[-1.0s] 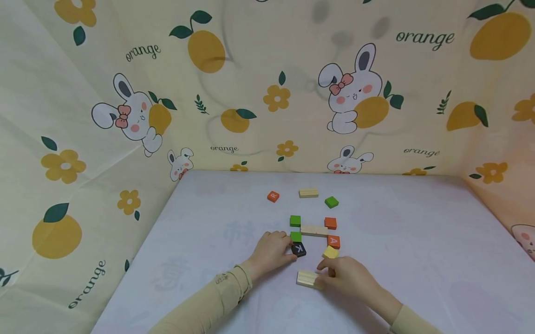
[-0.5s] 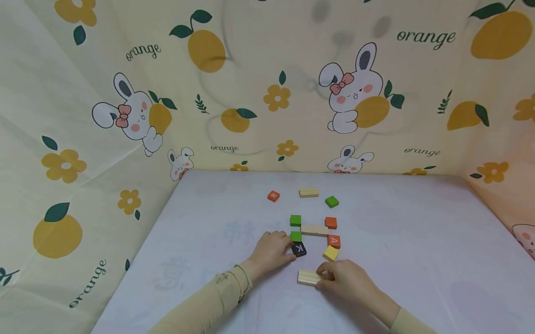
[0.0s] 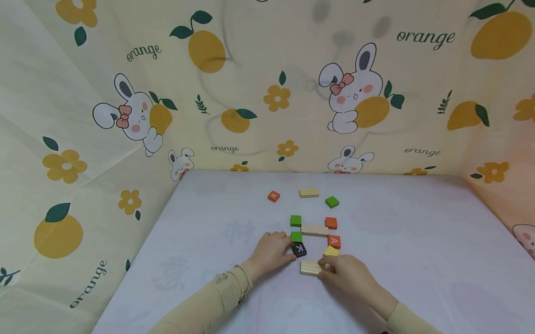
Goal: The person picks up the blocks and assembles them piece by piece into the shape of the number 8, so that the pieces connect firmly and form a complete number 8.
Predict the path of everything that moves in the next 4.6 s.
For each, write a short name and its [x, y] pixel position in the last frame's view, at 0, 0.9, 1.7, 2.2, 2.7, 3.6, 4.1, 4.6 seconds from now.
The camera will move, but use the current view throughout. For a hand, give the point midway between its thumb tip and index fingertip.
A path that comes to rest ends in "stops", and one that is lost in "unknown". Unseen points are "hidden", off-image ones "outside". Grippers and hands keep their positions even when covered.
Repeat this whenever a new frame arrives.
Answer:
left hand: [298, 252] [298, 253] [295, 250] [294, 236] stops
right hand: [323, 271] [325, 264] [324, 263] [331, 247] [341, 213] [339, 198] [339, 198] [336, 205]

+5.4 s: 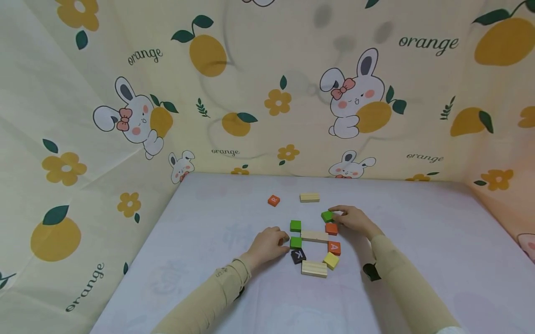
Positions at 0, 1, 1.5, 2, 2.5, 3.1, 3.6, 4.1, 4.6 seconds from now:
orange square letter block: [274, 200] [274, 201] [274, 200] [276, 200] [282, 202] [293, 208] [297, 210] [299, 213] [300, 214]
left hand: [294, 244] [278, 206] [276, 203] [277, 203] [284, 203] [295, 211] [296, 211] [299, 213] [300, 214]

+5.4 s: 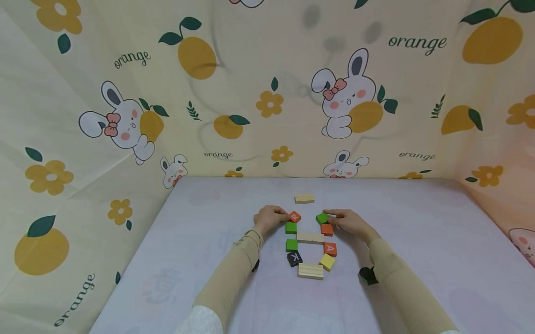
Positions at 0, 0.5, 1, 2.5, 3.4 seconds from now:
right hand: [330, 216] [329, 216] [329, 210] [318, 210] unknown

